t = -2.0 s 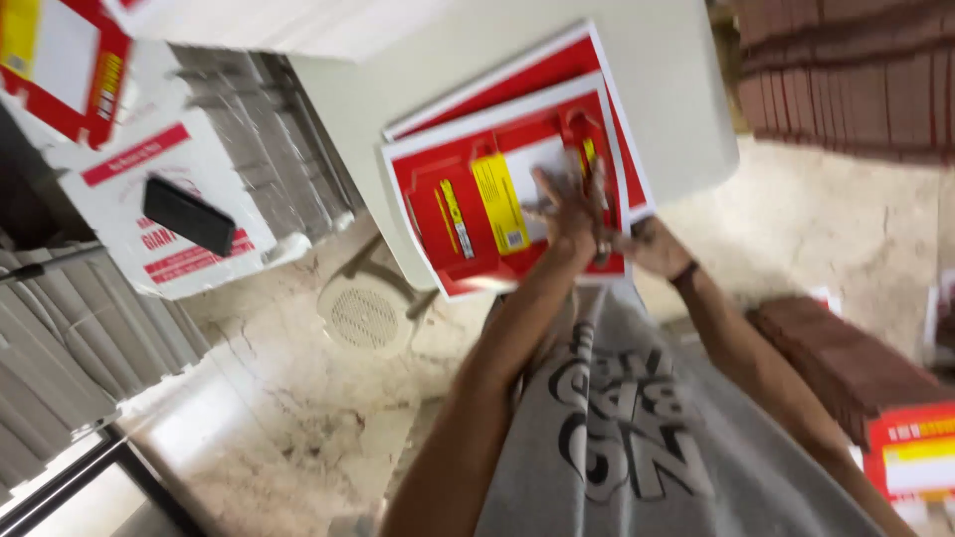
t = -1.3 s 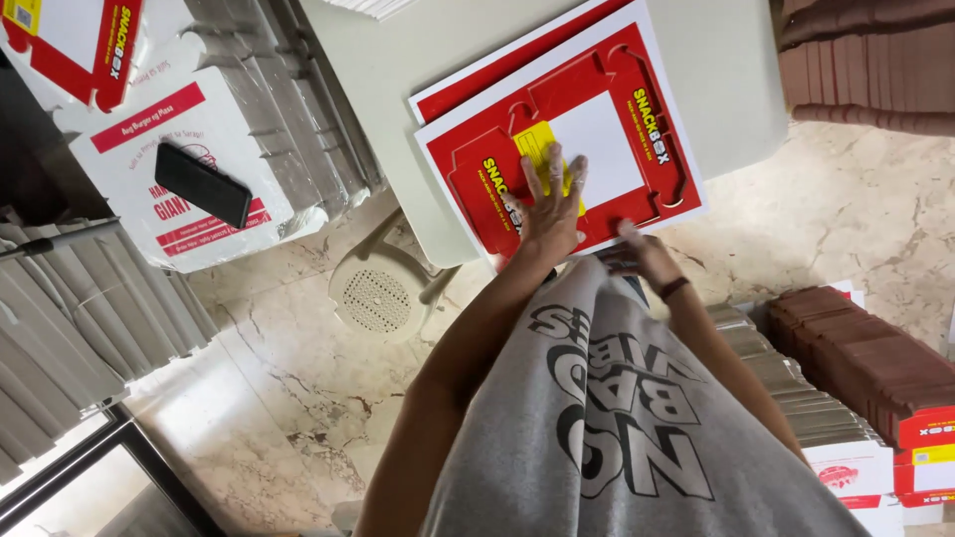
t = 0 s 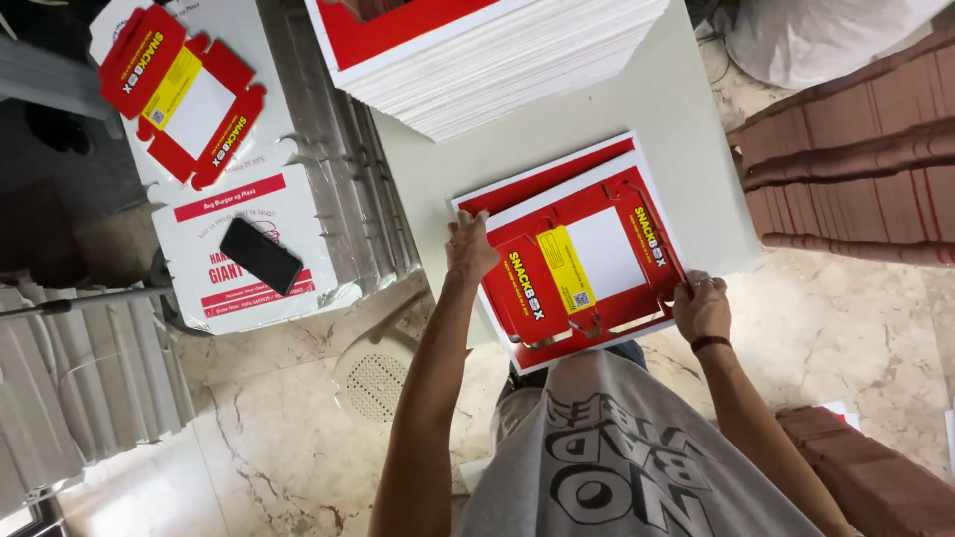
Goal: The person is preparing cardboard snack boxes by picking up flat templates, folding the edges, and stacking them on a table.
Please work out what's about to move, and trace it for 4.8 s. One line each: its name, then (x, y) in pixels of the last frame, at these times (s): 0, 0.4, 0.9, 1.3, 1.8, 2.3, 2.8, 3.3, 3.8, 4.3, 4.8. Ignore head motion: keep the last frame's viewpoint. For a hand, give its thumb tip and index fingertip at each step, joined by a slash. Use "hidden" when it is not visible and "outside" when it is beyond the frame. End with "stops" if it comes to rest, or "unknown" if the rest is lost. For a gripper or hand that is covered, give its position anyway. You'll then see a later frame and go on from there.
red snack box blanks: (579, 265) (578, 254) (578, 254) (578, 254) (578, 254) (580, 272) (554, 287) (572, 250) (672, 253) outside outside
red and white cardboard offcut frames: (579, 265) (581, 260) outside outside outside outside stops
left hand: (488, 253)/(488, 215) (474, 272)/(462, 235) outside outside outside (482, 289)/(456, 271) (487, 301)/(459, 283) (482, 279)/(478, 268) (585, 233)/(568, 198) outside outside
right hand: (677, 289)/(691, 280) (691, 293)/(698, 264) outside outside outside (652, 233)/(674, 207) (623, 272)/(635, 251) (657, 262)/(652, 251) (817, 318)/(804, 304) outside outside

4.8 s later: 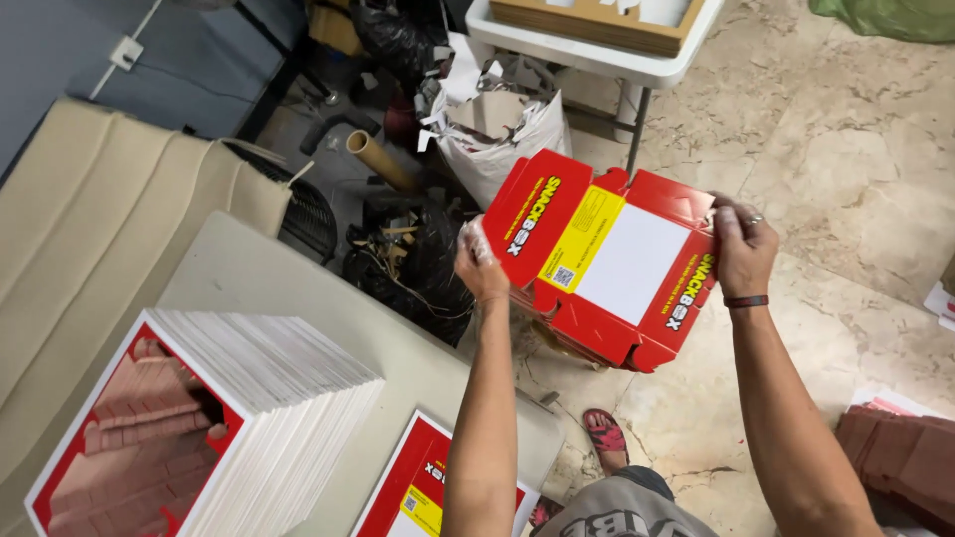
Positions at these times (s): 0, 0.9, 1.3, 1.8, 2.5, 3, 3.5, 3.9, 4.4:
red snack box blanks: (425, 492) (437, 507) (436, 504) (466, 482) (461, 490) (430, 522) outside outside outside
red and white cardboard offcut frames: (425, 492) (437, 507) (436, 504) (466, 482) (461, 490) (430, 522) outside outside outside
left hand: (482, 234)/(488, 222) outside outside outside outside outside outside outside outside
right hand: (720, 211)/(713, 198) (514, 464)/(517, 451) (510, 461)/(524, 445) (509, 465)/(527, 446) (507, 484)/(512, 475) (501, 516)/(512, 503) (536, 521)/(552, 523) (481, 527)/(473, 522) (418, 471)/(443, 484)

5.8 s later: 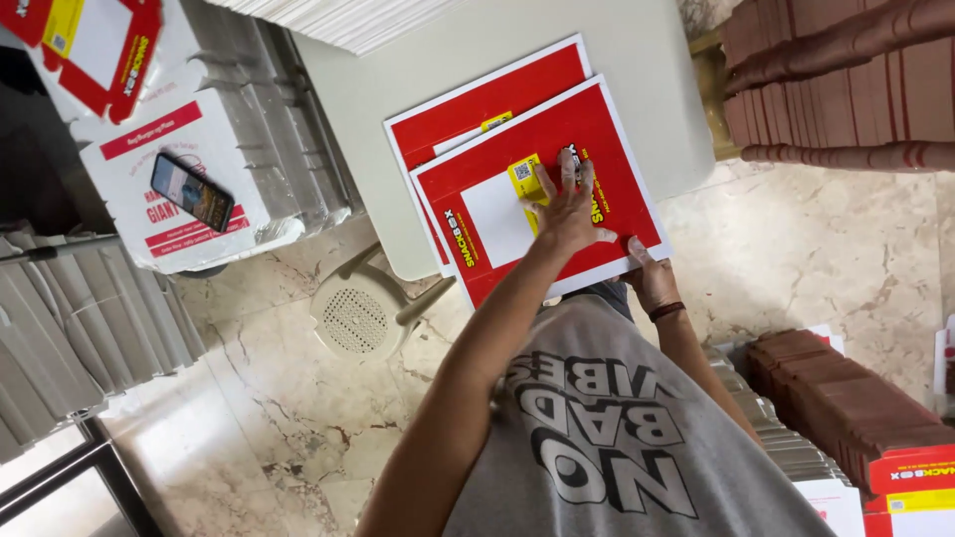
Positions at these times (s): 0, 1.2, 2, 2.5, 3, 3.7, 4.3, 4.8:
red snack box blanks: (537, 194) (537, 179) (535, 179) (547, 184) (552, 167) (548, 169) (548, 166) (554, 162)
red and white cardboard offcut frames: (537, 194) (537, 179) (535, 179) (547, 184) (552, 167) (548, 169) (548, 166) (554, 162)
left hand: (609, 236)/(588, 165) (577, 213)/(595, 163) (567, 224)/(592, 174) (558, 234)/(600, 187) (536, 226)/(577, 180) (507, 257)/(526, 203) (483, 231)/(517, 189) (480, 206)/(506, 170)
right hand: (626, 233)/(621, 235) (593, 116)/(611, 138) (710, 173)/(695, 193) (573, 246)/(582, 243) (574, 235)/(580, 235) (519, 270)/(544, 265) (514, 261)/(523, 261) (467, 280)/(472, 256)

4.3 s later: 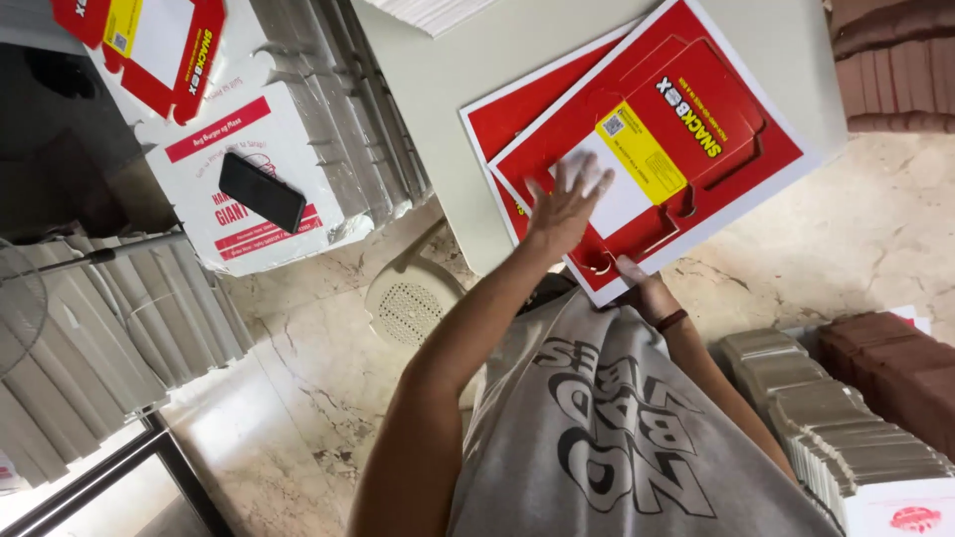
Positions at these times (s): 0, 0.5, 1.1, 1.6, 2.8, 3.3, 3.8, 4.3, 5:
red snack box blanks: (649, 152) (660, 147) (621, 178) (584, 194) (590, 195) (586, 197) (580, 160) (586, 146) (587, 152)
red and white cardboard offcut frames: (649, 152) (660, 148) (622, 178) (589, 187) (589, 195) (586, 197) (580, 160) (585, 147) (587, 153)
left hand: (570, 225)/(609, 178) (567, 198)/(597, 158) (541, 221)/(507, 200) (613, 272)/(614, 287) (628, 270)/(625, 284) (639, 297)/(632, 298) (669, 216)/(683, 145) (658, 200)/(691, 133) (619, 233)/(624, 163)
right hand: (614, 258)/(614, 256) (564, 280)/(564, 253) (642, 268)/(653, 278) (704, 211)/(738, 176) (685, 201)/(691, 205) (669, 248)/(679, 259) (686, 211)/(696, 209) (684, 197)/(698, 219) (647, 228)/(642, 246)

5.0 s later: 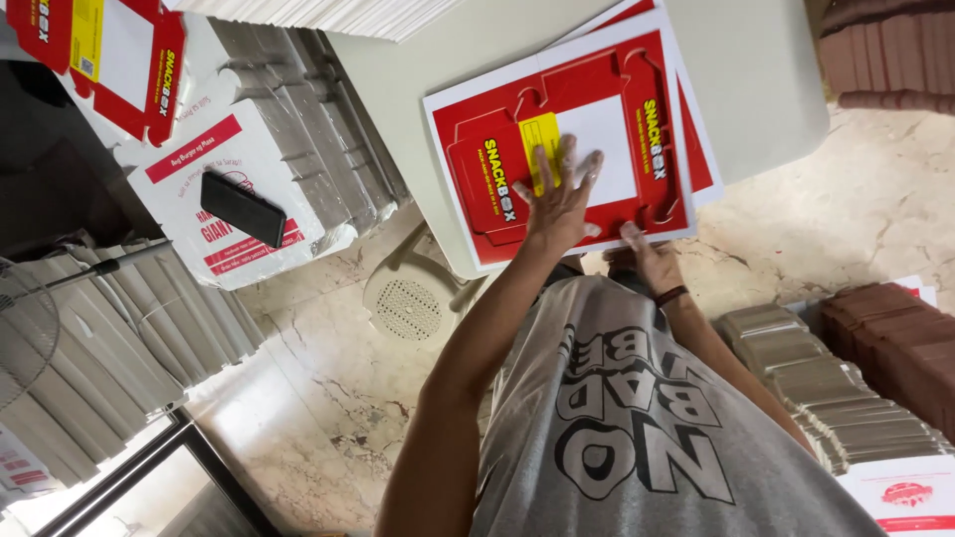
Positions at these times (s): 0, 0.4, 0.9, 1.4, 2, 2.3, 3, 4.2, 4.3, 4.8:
red snack box blanks: (560, 146) (581, 151) (581, 154) (582, 158) (588, 167) (585, 174) (581, 157) stops
red and white cardboard offcut frames: (560, 146) (582, 151) (582, 154) (582, 158) (588, 167) (585, 174) (583, 183) outside outside outside
left hand: (596, 228)/(597, 156) (620, 217)/(619, 146) (585, 226)/(592, 154) (561, 173)/(560, 132) (483, 145)/(466, 106) (483, 168)/(465, 114) (447, 237)/(410, 193) outside outside outside
right hand: (625, 221)/(622, 238) (642, 218)/(639, 245) (592, 232)/(601, 267) (617, 235)/(619, 252) (695, 182)/(714, 169) (691, 181)/(706, 162) (701, 187)/(710, 159) outside outside outside

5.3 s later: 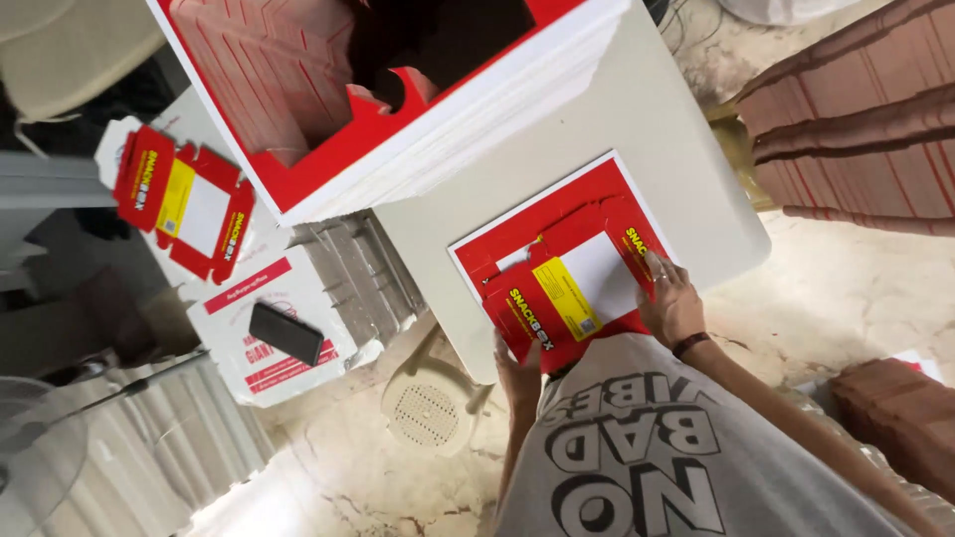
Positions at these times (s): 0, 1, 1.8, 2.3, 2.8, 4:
red snack box blanks: (575, 291) (543, 314) (541, 297) (690, 257) outside outside
red printed snack box sheets: (545, 216) (545, 216) (545, 216) (545, 216) (545, 216) (552, 262)
left hand: (537, 338)/(491, 330) (460, 367)/(452, 357) (433, 338)/(424, 307) (603, 261)/(582, 232) outside (555, 290)/(504, 284)
right hand: (642, 288)/(649, 251) (640, 311)/(642, 291) (616, 325)/(633, 282) (859, 318)/(838, 305) outside (864, 279)/(850, 270)

